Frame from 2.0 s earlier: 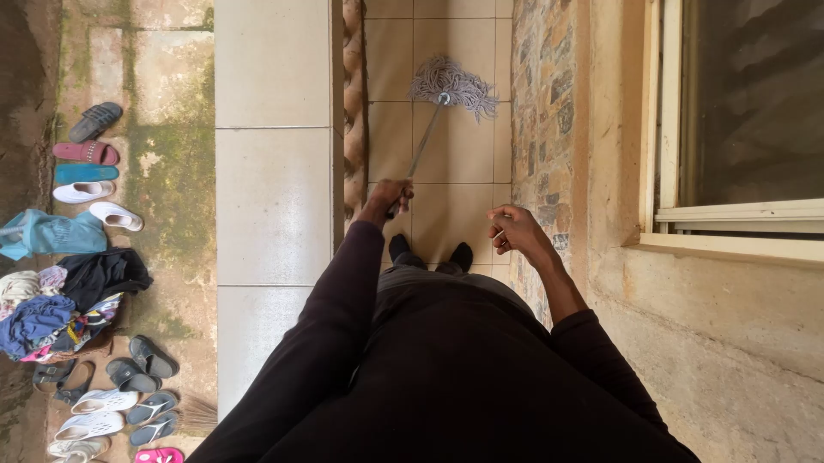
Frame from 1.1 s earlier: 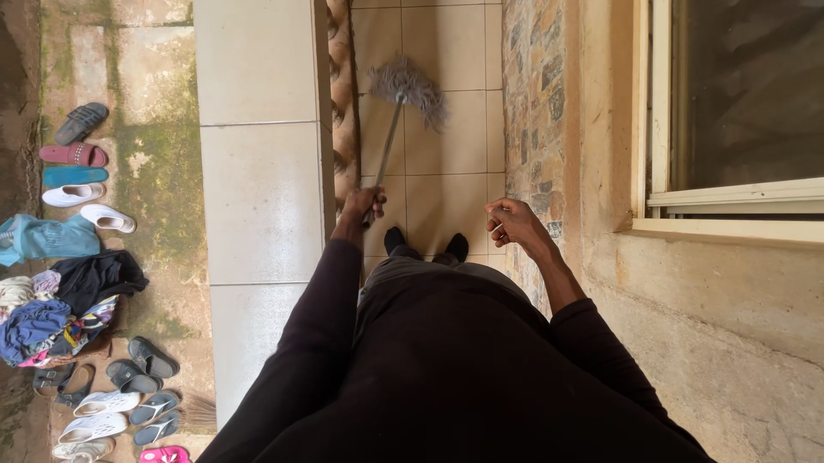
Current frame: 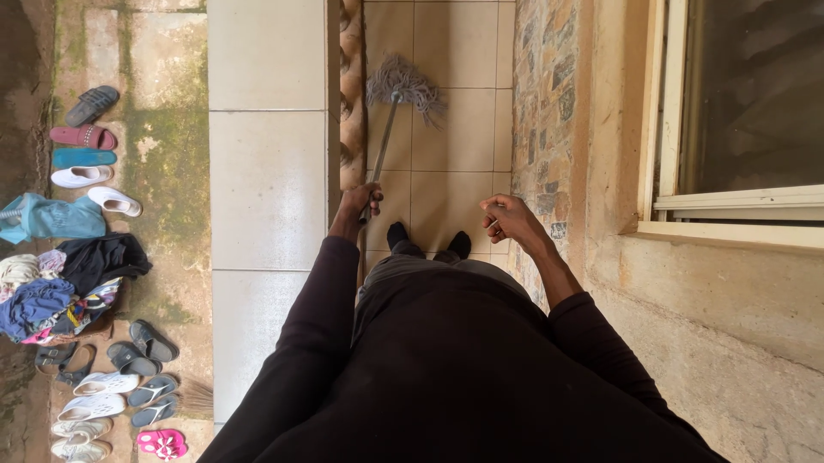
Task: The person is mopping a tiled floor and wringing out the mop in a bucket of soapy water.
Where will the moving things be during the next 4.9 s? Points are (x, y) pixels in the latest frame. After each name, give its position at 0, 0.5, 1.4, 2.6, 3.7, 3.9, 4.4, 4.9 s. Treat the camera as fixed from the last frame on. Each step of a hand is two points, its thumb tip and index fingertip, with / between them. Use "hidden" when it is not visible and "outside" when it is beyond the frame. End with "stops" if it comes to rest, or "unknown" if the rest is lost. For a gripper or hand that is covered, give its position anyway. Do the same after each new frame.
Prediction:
string mop with long handle: (390, 121) (384, 164) (388, 126) (406, 132) (494, 183) (503, 143) (513, 160) (477, 251)
left hand: (376, 185)/(377, 190) (358, 252)/(360, 259) (378, 202)/(383, 204) (437, 187)/(438, 194) (348, 224)/(359, 232) (374, 219)/(382, 227) (438, 229)/(442, 236) (351, 302)/(362, 306)
right hand: (484, 203)/(482, 209) (485, 211)/(483, 215) (485, 209)/(483, 214) (443, 194)/(436, 207) (537, 301)/(537, 285) (535, 241)/(534, 230) (538, 233)/(540, 222) (522, 370)/(523, 359)

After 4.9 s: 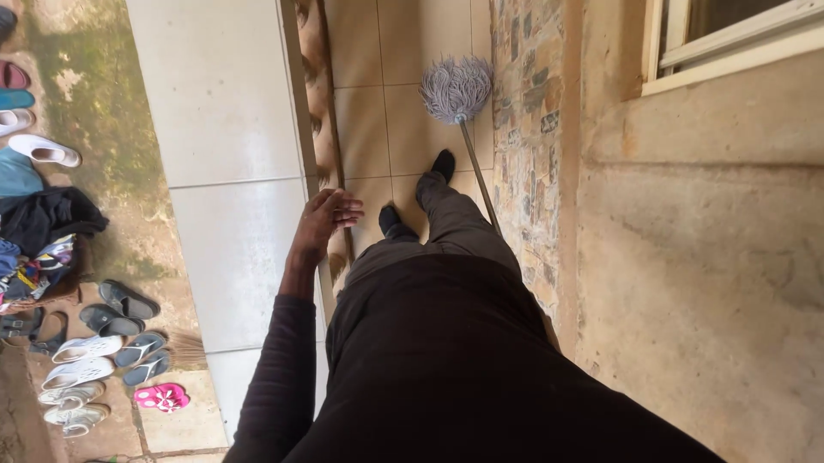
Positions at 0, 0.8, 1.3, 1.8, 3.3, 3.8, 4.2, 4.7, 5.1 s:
string mop with long handle: (469, 144) (477, 148) (491, 195) (491, 119) (416, 151) (449, 194) (417, 150) (454, 211) (460, 234)
left hand: (339, 191)/(351, 197) (393, 215)/(400, 222) (382, 245)/(391, 249) (414, 226)/(419, 231) (365, 243)/(376, 245) (355, 260)/(365, 261) (382, 244)/(392, 246) (384, 293)/(393, 291) (412, 246)/(415, 244)
right hand: (524, 261)/(523, 252) (519, 257)/(520, 247) (536, 316)/(534, 307) (510, 188)/(511, 172) (501, 249)/(496, 238) (542, 289)/(535, 276) (474, 209)/(470, 190) (549, 295)/(542, 275) (525, 225)/(495, 228)

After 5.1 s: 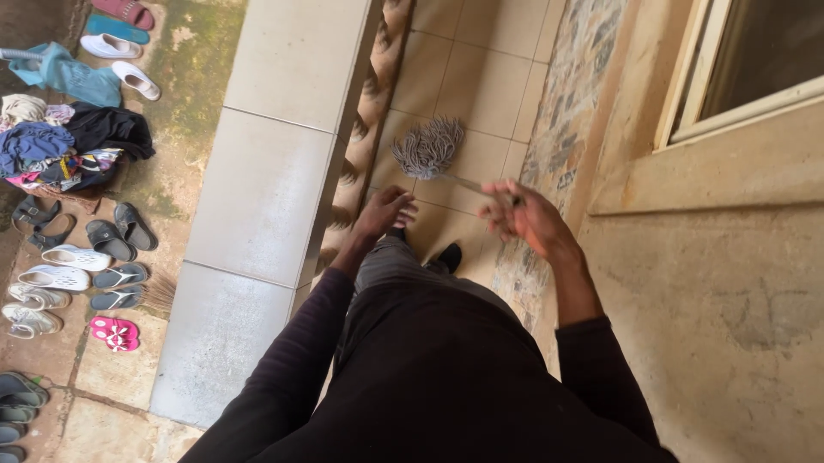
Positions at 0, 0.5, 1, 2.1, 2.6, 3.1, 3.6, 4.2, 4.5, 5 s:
string mop with long handle: (453, 179) (407, 134) (408, 135) (344, 444) outside outside outside outside outside outside
left hand: (408, 195)/(411, 200) (386, 165)/(392, 163) (342, 183)/(350, 183) (360, 411)/(379, 415) outside outside outside outside outside outside
right hand: (513, 180)/(487, 189) (407, 140)/(403, 127) (406, 143)/(405, 136) outside outside outside outside outside outside (338, 410)/(332, 393)

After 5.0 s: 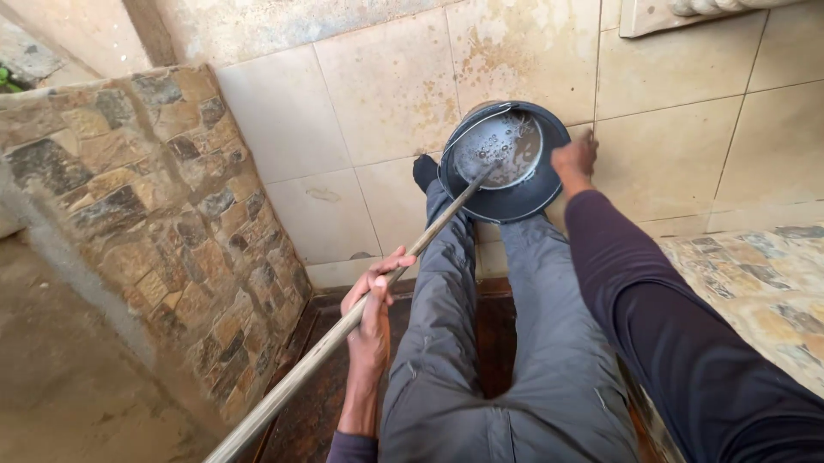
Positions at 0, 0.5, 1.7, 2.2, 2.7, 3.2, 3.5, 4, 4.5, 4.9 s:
string mop with long handle: (380, 289) (333, 297) hidden hidden hidden hidden hidden hidden hidden outside
dark plastic bucket: (505, 162) (464, 157) (794, 394) outside outside outside outside outside outside outside
left hand: (381, 273)/(386, 299) (316, 290)/(327, 314) outside outside unknown
right hand: (563, 150)/(593, 127) (513, 177)/(514, 167) outside outside outside outside outside outside outside outside

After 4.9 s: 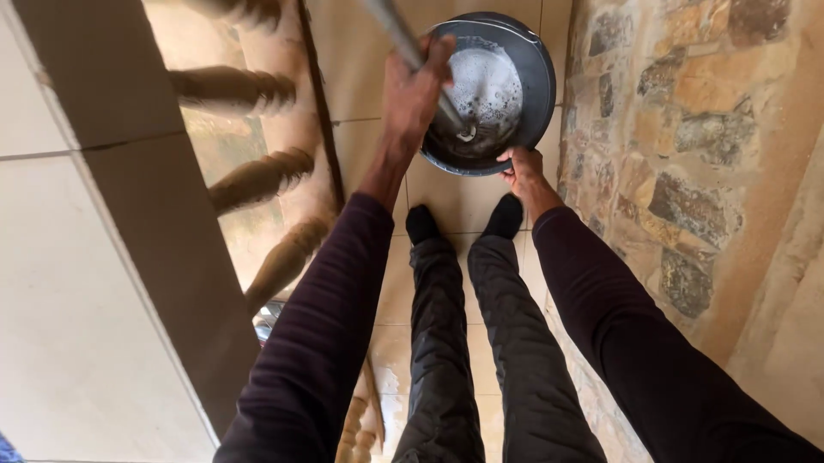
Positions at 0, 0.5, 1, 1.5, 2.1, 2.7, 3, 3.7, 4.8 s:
string mop with long handle: (418, 64) (550, 113) (526, 184) (577, 152) (631, 230) (529, 244) (613, 239) hidden (539, 349)
dark plastic bucket: (483, 94) (457, 121) stops
left hand: (445, 41)/(445, 74) (547, 125)/(550, 120) (606, 246)/(601, 225) (581, 160)/(549, 147) (616, 272)/(596, 254) (534, 344)/(494, 319) outside unknown
right hand: (501, 155)/(508, 159) (501, 198)/(501, 188) (438, 172)/(437, 152) (481, 175)/(484, 165) (546, 186)/(532, 153) (478, 217)/(484, 182) (524, 186)/(560, 150) outside (512, 361)/(522, 328)

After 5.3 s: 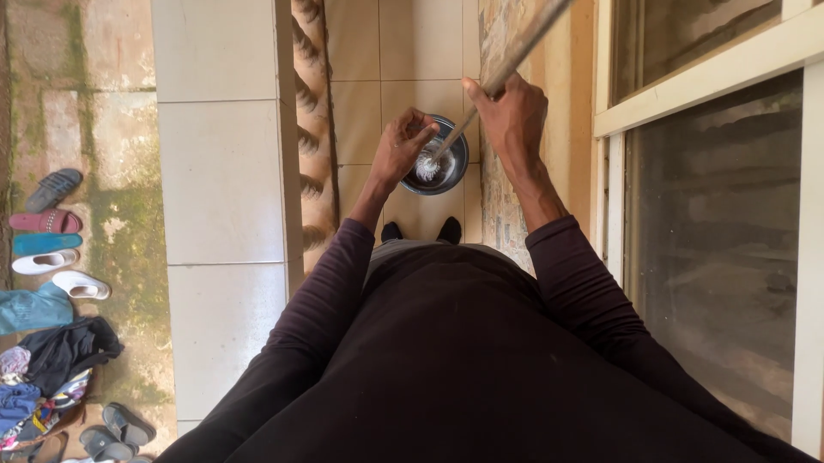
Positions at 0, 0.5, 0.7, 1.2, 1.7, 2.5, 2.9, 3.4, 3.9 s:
string mop with long handle: (474, 109) (465, 184) (464, 190) (428, 170) (437, 195) (432, 195) (426, 182) (430, 200) (426, 186)
left hand: (437, 128)/(429, 129) (418, 173)/(420, 178) (420, 170)/(422, 175) (411, 177)/(412, 180) (410, 181)/(412, 185) (422, 141)/(430, 148) (416, 140)/(428, 143) (430, 153)/(434, 163) (416, 136)/(432, 146)
right hand: (467, 84)/(485, 97) (462, 181)/(467, 192) (445, 185)/(448, 194) (431, 182)/(434, 167) (430, 177)/(425, 183) (440, 184)/(420, 187) (431, 133)/(414, 138) (429, 143)/(425, 149) (442, 132)/(428, 138)

